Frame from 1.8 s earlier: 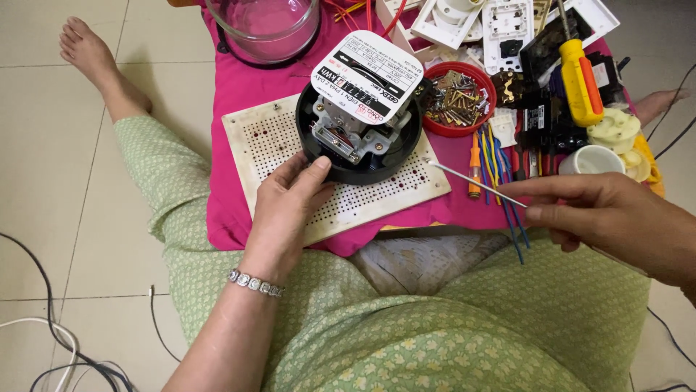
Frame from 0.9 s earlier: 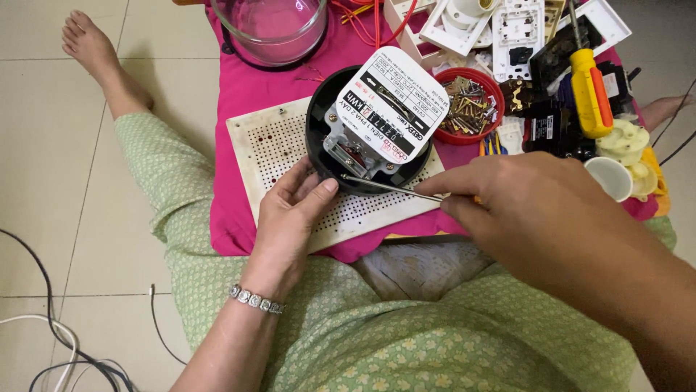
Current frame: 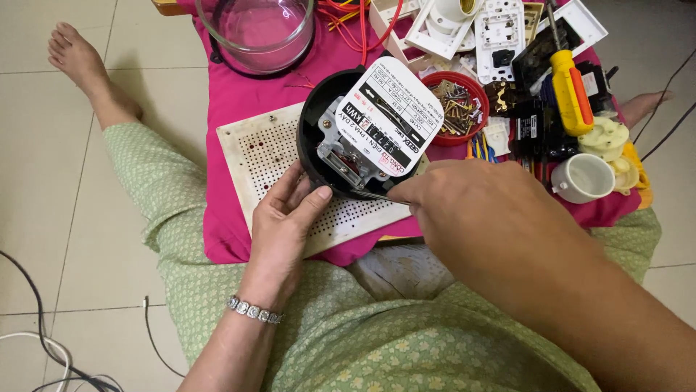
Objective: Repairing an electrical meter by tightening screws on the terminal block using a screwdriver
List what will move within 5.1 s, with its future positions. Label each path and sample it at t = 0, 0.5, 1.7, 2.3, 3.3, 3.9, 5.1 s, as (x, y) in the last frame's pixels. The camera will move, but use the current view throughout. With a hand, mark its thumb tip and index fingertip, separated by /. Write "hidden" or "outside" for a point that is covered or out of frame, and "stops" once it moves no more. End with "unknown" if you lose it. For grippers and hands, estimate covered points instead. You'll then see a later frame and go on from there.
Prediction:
red-handled screwdriver: (381, 197) (374, 196) (368, 197) (369, 198) (371, 199) (367, 198) (375, 202)
right hand: (434, 214)/(397, 199) (425, 216)/(399, 198) (412, 223)/(395, 205) (412, 223)/(395, 206) (417, 226)/(403, 213) (406, 222)/(391, 206) (436, 242)/(396, 215)

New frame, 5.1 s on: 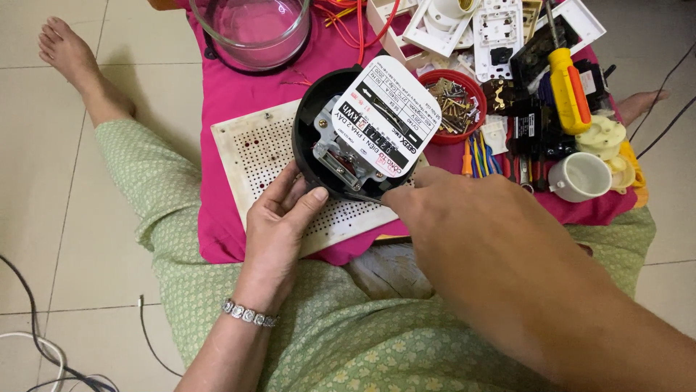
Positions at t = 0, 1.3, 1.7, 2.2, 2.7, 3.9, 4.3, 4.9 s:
red-handled screwdriver: (373, 200) (420, 209) (429, 215) (409, 211) (410, 218) (425, 214) (427, 210) (424, 224)
small brass screw: hidden (342, 186) (336, 179) (322, 171) (321, 179) (328, 185) (330, 189) (325, 184)
left hand: (320, 199)/(298, 162) (318, 195)/(306, 164) (319, 191)/(283, 143) (318, 190)/(316, 177) (313, 191)/(319, 174) (320, 195)/(323, 180) (324, 199)/(327, 183) (322, 199)/(325, 175)
right hand: (434, 241)/(394, 214) (449, 213)/(422, 210) (446, 218)/(413, 212) (428, 218)/(397, 206) (422, 225)/(392, 212) (445, 220)/(410, 209) (447, 218)/(414, 206) (436, 235)/(406, 211)

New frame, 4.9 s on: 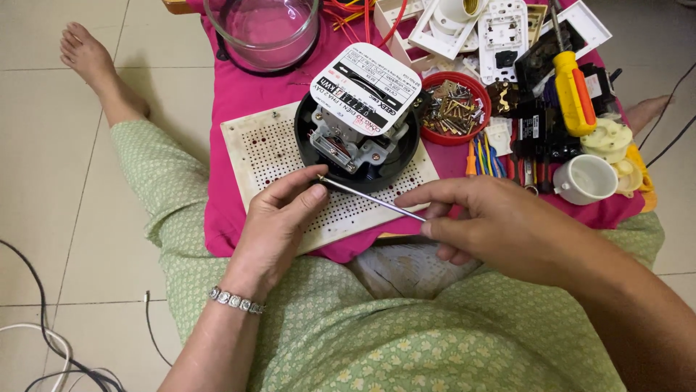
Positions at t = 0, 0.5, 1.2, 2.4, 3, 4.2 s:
red-handled screwdriver: (418, 218) (427, 206) (402, 193) (368, 187) (368, 190) (381, 197)
left hand: (319, 193)/(323, 170) (312, 191)/(304, 147) (310, 179)/(298, 158) (311, 184)/(293, 155) (311, 185)/(293, 156) (311, 183)/(296, 163)
right hand: (429, 228)/(400, 206) (437, 218)/(410, 197) (445, 210)/(408, 190) (407, 201)/(413, 207) (409, 207)/(410, 203) (409, 200)/(408, 202)

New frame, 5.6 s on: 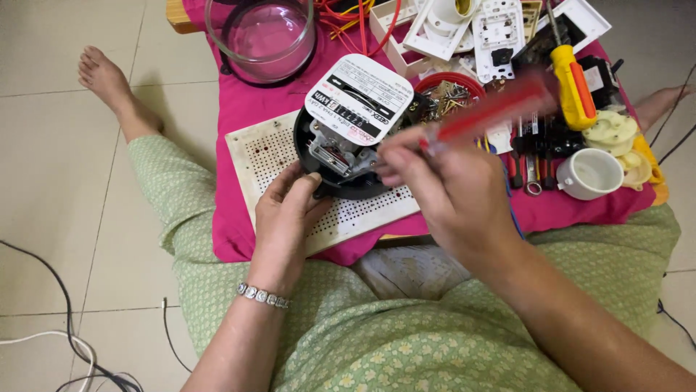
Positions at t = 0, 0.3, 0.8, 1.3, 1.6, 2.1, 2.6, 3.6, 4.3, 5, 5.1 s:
red-handled screwdriver: (451, 131) (398, 108) (395, 114) (476, 165) (499, 151) (480, 112) (486, 114) (503, 120) (523, 116) (469, 139) (471, 138)
right hand: (396, 154)/(381, 156) (365, 143)/(358, 141) (359, 146)/(353, 142) (420, 172)/(442, 146) (444, 161)/(458, 152) (438, 138)/(452, 127) (445, 135)/(460, 120) (460, 134)/(468, 126) (470, 127)/(486, 109) (425, 159)/(438, 154) (426, 157)/(440, 151)

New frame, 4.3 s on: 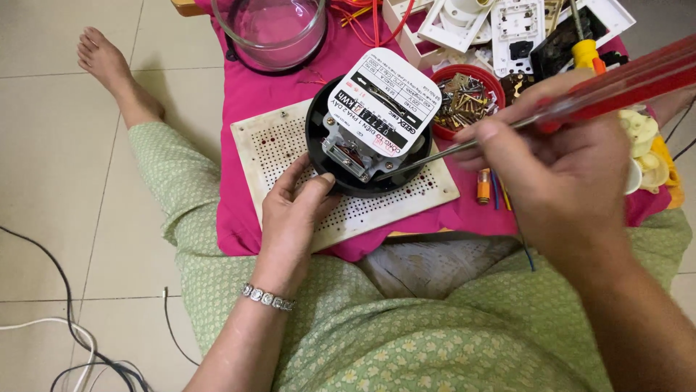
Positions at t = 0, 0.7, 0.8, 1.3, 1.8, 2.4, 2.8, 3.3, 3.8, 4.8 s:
red-handled screwdriver: (549, 115) (489, 138) (491, 138) (492, 135) (485, 142) (496, 134) (495, 133) (509, 123) (515, 120) (513, 130)
right hand: (491, 126)/(510, 108) (441, 159)/(455, 154) (442, 156)/(457, 150) (443, 154)/(458, 147) (438, 161)/(452, 154) (444, 155)/(463, 146) (445, 153)/(463, 148) (457, 147)/(471, 134) (462, 139)/(478, 121) (457, 144)/(471, 134)

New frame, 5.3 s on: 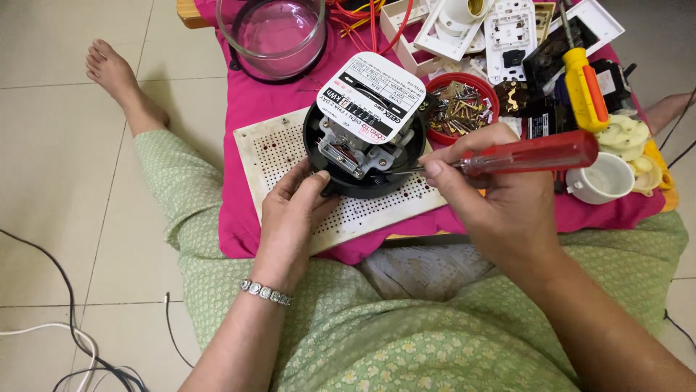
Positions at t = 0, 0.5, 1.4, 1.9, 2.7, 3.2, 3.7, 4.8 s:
red-handled screwdriver: (484, 162) (466, 195) (502, 146) (506, 143) (504, 145) (502, 146) (506, 146) (488, 177)
right hand: (433, 170)/(445, 163) (422, 198)/(434, 188) (449, 159)/(458, 157) (466, 157)/(474, 146) (464, 157)/(472, 146) (462, 157)/(470, 147) (466, 155)/(470, 148) (433, 176)/(453, 164)

